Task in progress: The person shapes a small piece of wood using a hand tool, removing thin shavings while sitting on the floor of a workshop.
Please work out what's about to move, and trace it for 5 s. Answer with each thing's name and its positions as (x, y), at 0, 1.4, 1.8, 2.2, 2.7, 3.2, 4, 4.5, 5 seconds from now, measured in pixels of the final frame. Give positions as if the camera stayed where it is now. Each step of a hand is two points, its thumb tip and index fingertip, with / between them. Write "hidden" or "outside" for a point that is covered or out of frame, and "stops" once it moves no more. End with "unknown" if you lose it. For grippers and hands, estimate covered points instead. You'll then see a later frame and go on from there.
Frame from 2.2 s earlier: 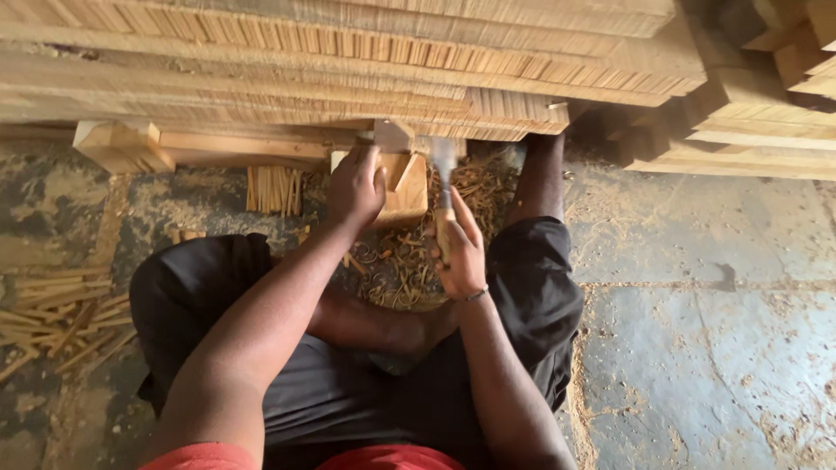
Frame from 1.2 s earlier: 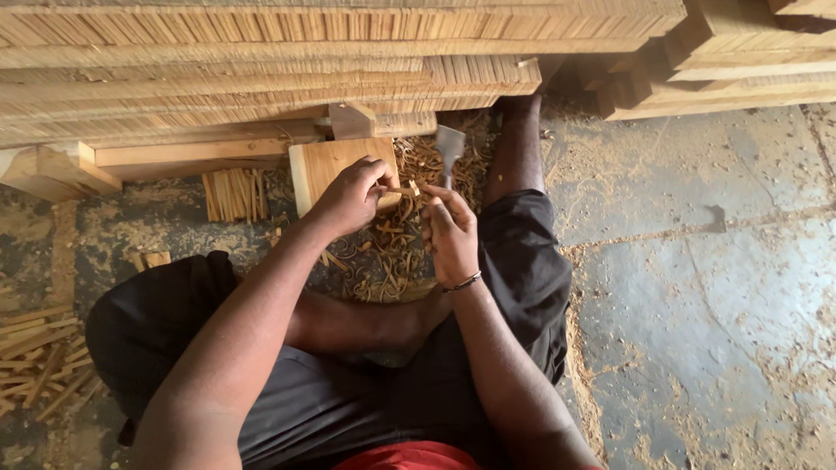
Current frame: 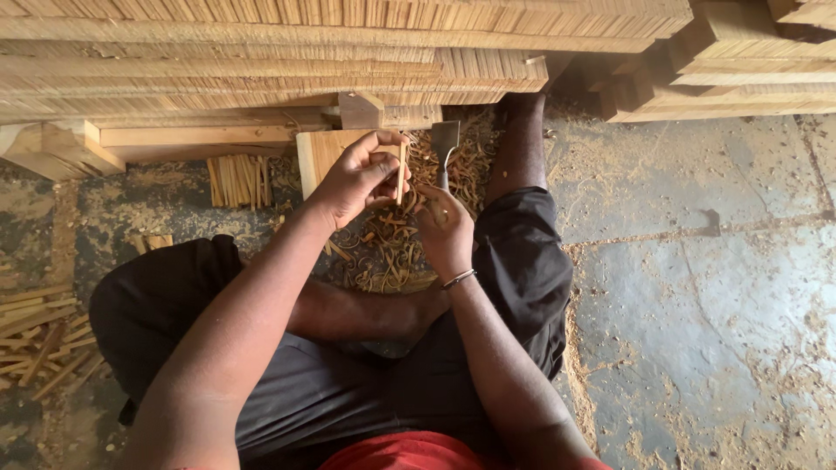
wide chisel with wooden handle: (443, 179) (411, 196) (405, 198) (403, 214) (378, 210) (375, 204) (371, 191) (373, 183) (373, 173)
thin wooden stick: (401, 172) (359, 148) (360, 146) (365, 155) (363, 145) (358, 142) (358, 142) (361, 143) (361, 149)
left hand: (396, 163)/(402, 143) (358, 166)/(355, 177) (358, 167)/(357, 165) (351, 163)/(358, 154) (354, 157)/(356, 158) (356, 158)/(353, 159) (354, 164)/(351, 160) (358, 166)/(356, 160) (358, 163)/(361, 161)
right hand: (422, 207)/(423, 184) (394, 222)/(391, 208) (391, 226)/(387, 210) (394, 245)/(409, 204) (371, 241)/(384, 199) (367, 236)/(380, 192) (366, 225)/(377, 181) (369, 212)/(378, 172) (368, 196)/(376, 162)

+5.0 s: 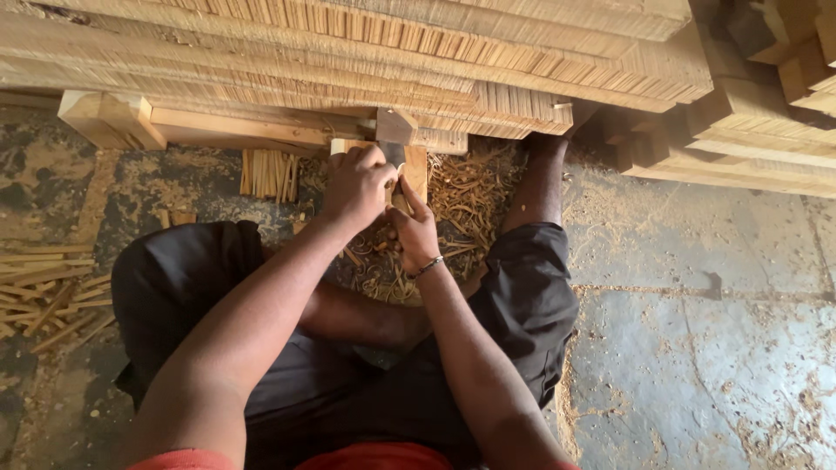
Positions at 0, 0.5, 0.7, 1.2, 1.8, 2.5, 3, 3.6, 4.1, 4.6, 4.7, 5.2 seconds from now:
wide chisel with wooden handle: (397, 187) (461, 178) (448, 192) (448, 197) (449, 199) (435, 206) (422, 205) (421, 216) (402, 221) (418, 210) (424, 213) (427, 216)
thin wooden stick: (389, 162) (388, 169) (387, 168) (387, 168) (384, 173) (386, 168) (383, 156) (390, 160) (396, 157) (386, 157) (393, 167) (369, 161)
left hand: (384, 175)/(388, 173) (379, 180)/(380, 168) (376, 181)/(392, 168) (379, 186)/(387, 188) (368, 174)/(371, 180) (364, 172)/(378, 177) (372, 166)/(375, 171) (378, 169)/(386, 167) (383, 169)/(391, 169) (391, 182)/(371, 165) (382, 178)/(372, 173) (366, 142)/(372, 145)
right hand: (389, 208)/(402, 176) (446, 206)/(474, 171) (438, 213)/(461, 181) (436, 215)/(458, 186) (437, 217)/(458, 190) (421, 226)/(441, 197) (419, 230)/(434, 198) (414, 238)/(427, 205) (391, 247)/(407, 211) (407, 233)/(426, 202) (412, 232)/(431, 204) (417, 233)/(435, 208)

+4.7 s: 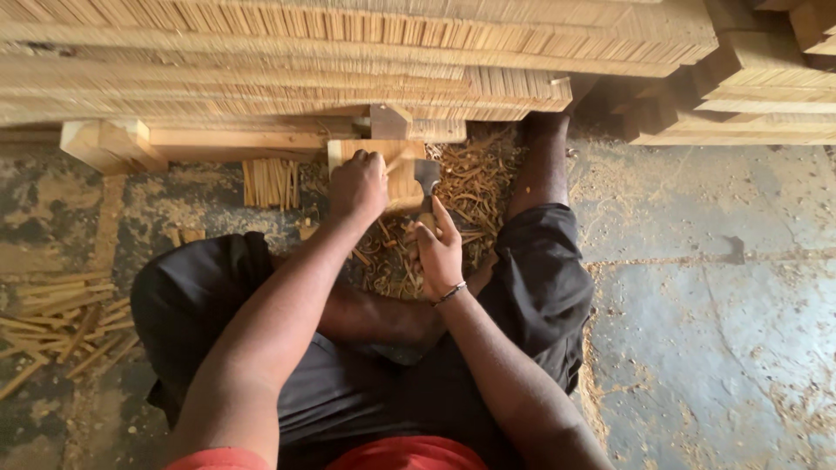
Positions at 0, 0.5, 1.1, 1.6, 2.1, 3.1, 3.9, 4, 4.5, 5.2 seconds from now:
wide chisel with wooden handle: (427, 206) (431, 210) (420, 201) (413, 209) (409, 212) (405, 217) (420, 218) (420, 215) (429, 212) (440, 216)
thin wooden stick: (393, 163) (367, 159) (265, 172) hidden hidden hidden hidden hidden hidden hidden
thin wooden stick: hidden hidden hidden hidden hidden hidden (237, 163) (301, 147) (390, 174) (399, 176)
left hand: (383, 175)/(373, 171) (362, 140)/(369, 143) (245, 185)/(251, 194) (281, 196)/(269, 202) (197, 160)/(192, 169) (85, 283)/(90, 267) (238, 147)/(215, 132) (298, 127)/(290, 120) (396, 163)/(380, 156) (404, 212)/(398, 192)
right hand: (417, 226)/(434, 197) (422, 228)/(439, 200) (415, 227)/(429, 196) (410, 231)/(421, 199) (405, 232)/(405, 201) (398, 240)/(401, 209) (417, 238)/(421, 208) (420, 238)/(422, 214) (433, 231)/(436, 207) (439, 237)/(445, 208)

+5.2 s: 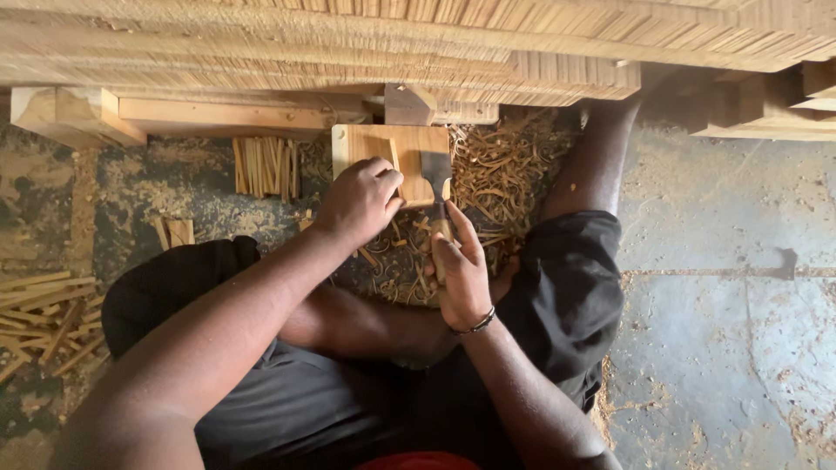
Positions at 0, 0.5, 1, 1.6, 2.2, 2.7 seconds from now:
wide chisel with wooden handle: (440, 213) (439, 216) (428, 239) (416, 234) (411, 226) (409, 185)
thin wooden stick: (395, 164) (404, 149) stops
left hand: (399, 201)/(393, 178) (408, 183)/(401, 160) (473, 265)/(458, 261) (469, 252)/(454, 255) (467, 237)/(447, 242) (461, 186)/(442, 192)
right hand: (437, 238)/(446, 203) (428, 245)/(445, 209) (420, 285)/(424, 277) (417, 282)/(418, 275) (410, 271)/(413, 267) (403, 219)/(407, 212)

